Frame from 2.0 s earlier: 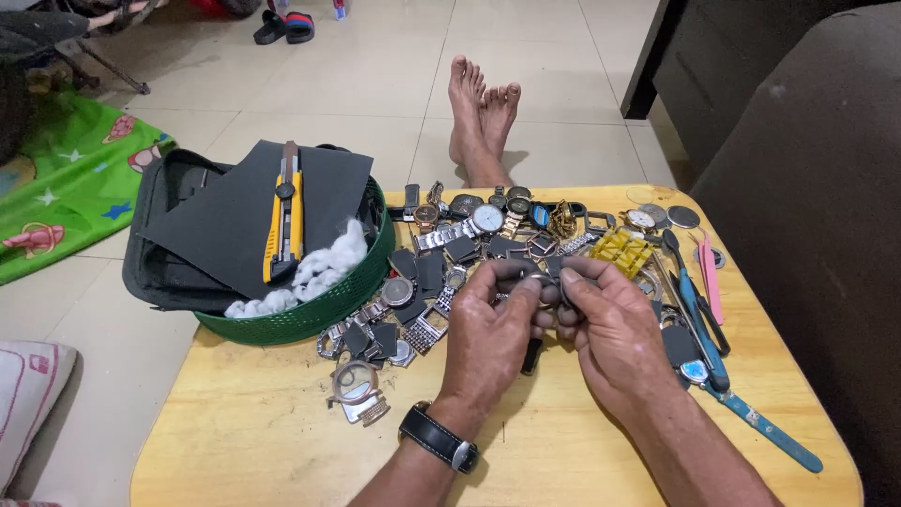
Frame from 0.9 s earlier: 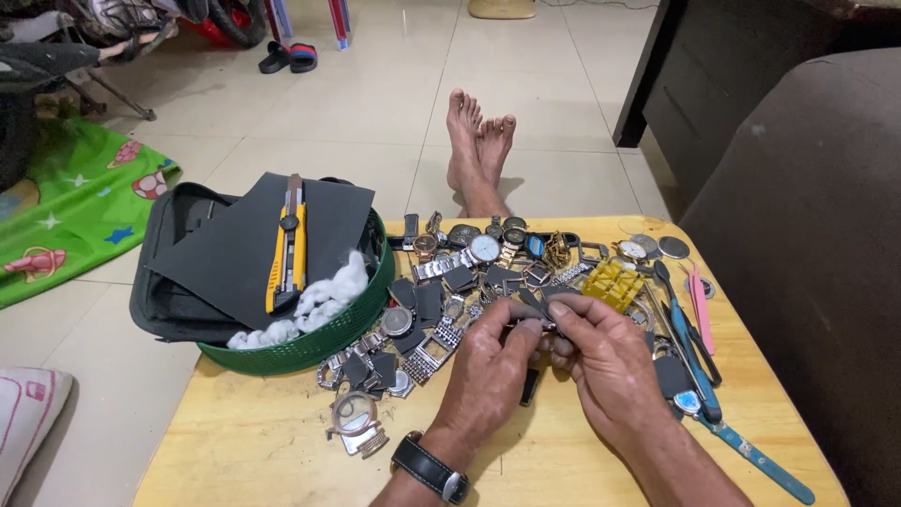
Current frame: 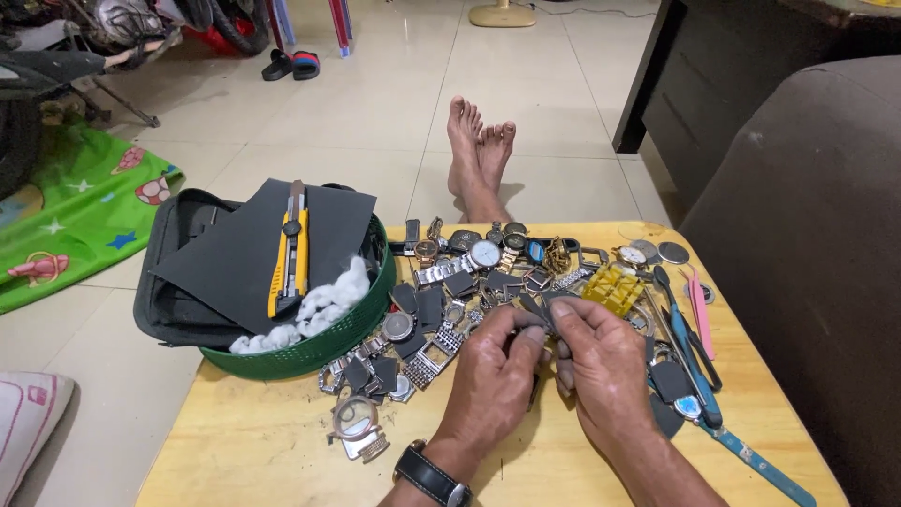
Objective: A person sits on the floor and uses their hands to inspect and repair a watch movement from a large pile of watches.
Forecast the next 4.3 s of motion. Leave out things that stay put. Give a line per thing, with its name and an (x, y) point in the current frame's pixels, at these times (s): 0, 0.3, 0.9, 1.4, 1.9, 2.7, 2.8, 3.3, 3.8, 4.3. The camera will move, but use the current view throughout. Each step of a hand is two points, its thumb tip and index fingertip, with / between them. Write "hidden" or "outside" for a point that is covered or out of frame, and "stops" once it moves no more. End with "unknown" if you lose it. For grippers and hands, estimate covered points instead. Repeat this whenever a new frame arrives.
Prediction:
left hand: (537, 336)/(545, 338) (530, 332)/(540, 329) (526, 323)/(539, 323) (520, 319)/(535, 317) (533, 325)/(547, 326) (526, 323)/(542, 326) (519, 320)/(533, 319) stops

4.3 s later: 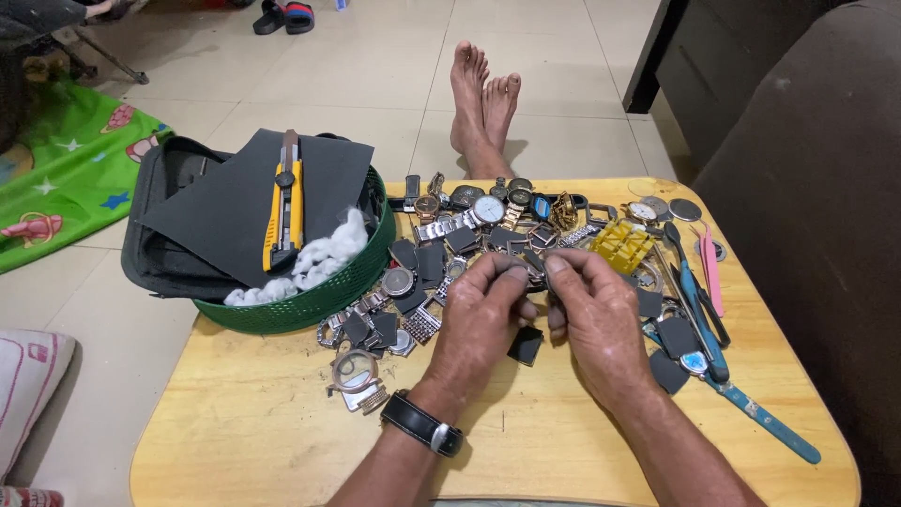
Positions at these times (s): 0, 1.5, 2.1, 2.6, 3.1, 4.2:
small silver metal watch case: (532, 276) (545, 279) (551, 278) (548, 276) (549, 280) (553, 287)
left hand: (518, 273)/(532, 276) (532, 274)/(548, 279) (534, 274)/(546, 284) (529, 275)/(543, 282) (535, 275)/(549, 283) (541, 286)/(559, 290)
right hand: (552, 264)/(547, 257) (567, 261)/(564, 252) (574, 257)/(571, 248) (578, 253)/(572, 250) (566, 258)/(561, 252) (561, 258)/(559, 254)

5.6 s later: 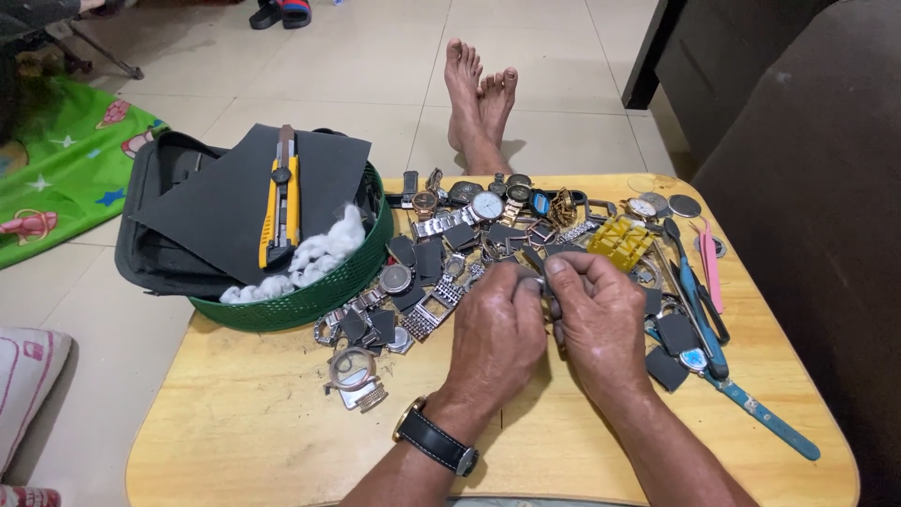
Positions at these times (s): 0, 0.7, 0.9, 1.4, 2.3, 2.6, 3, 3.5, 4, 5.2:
small silver metal watch case: (539, 282) (543, 285) (536, 277) (553, 291) (531, 274) (525, 269) (534, 276) (551, 287) (546, 279) (545, 286)
left hand: (521, 282)/(539, 286) (526, 283)/(543, 287) (514, 278)/(534, 279) (537, 288)/(553, 296) (507, 279)/(533, 282) (502, 278)/(529, 277) (511, 281)/(539, 287) (532, 282)/(552, 287) (523, 278)/(544, 283) (533, 281)/(547, 291)
right hand: (555, 262)/(551, 263) (558, 261)/(552, 262) (560, 266)/(551, 267) (565, 258)/(563, 258) (560, 260)/(550, 255) (588, 252)/(575, 244) (559, 257)/(554, 246) (567, 259)/(556, 245) (577, 256)/(564, 243) (561, 262)/(554, 258)

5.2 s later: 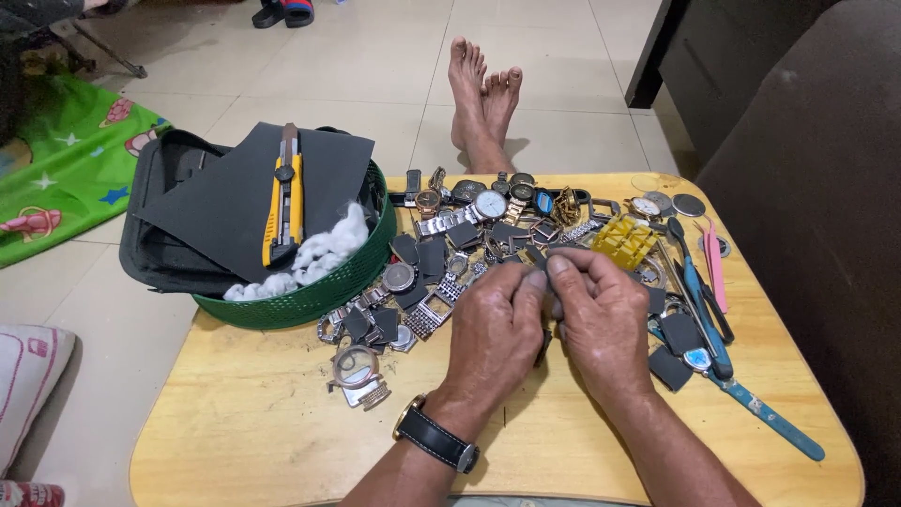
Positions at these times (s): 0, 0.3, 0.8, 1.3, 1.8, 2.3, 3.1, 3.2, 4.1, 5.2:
right hand: (563, 259)/(556, 255) (551, 263)/(547, 254) (584, 248)/(579, 241) (562, 254)/(560, 248) (561, 256)/(562, 249) (567, 255)/(568, 253) (568, 251)/(568, 251) (571, 252)/(567, 252) (566, 260)/(563, 260) (579, 247)/(576, 252)

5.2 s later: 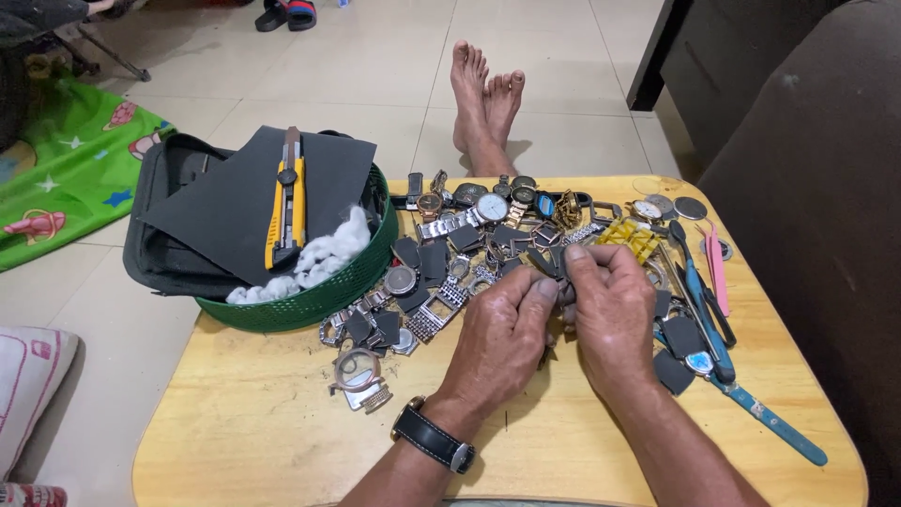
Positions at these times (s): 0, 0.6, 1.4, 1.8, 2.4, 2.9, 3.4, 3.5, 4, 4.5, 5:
right hand: (580, 251)/(577, 255) (587, 257)/(587, 259) (560, 261)/(555, 253) (577, 253)/(574, 250) (578, 253)/(571, 252) (567, 251)/(577, 262) (562, 249)/(571, 263) (554, 255)/(565, 270) (557, 250)/(563, 266) (572, 249)/(577, 255) (557, 260)/(566, 264)

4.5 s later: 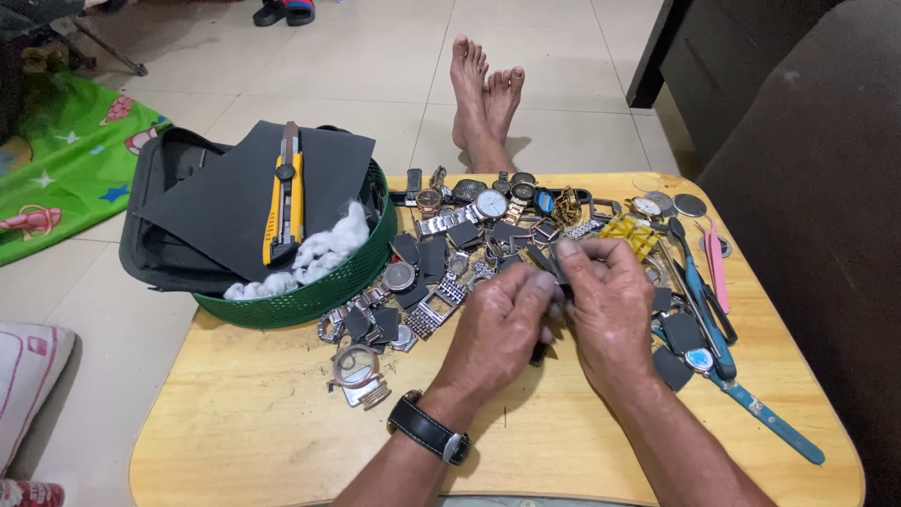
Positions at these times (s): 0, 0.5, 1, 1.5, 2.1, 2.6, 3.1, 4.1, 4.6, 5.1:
right hand: (572, 244)/(578, 250) (557, 256)/(566, 260) (563, 256)/(565, 244) (558, 263)/(554, 253) (569, 256)/(566, 243) (564, 248)/(559, 242) (567, 251)/(566, 242) (558, 261)/(556, 239) (561, 259)/(562, 241) (562, 256)/(564, 243)

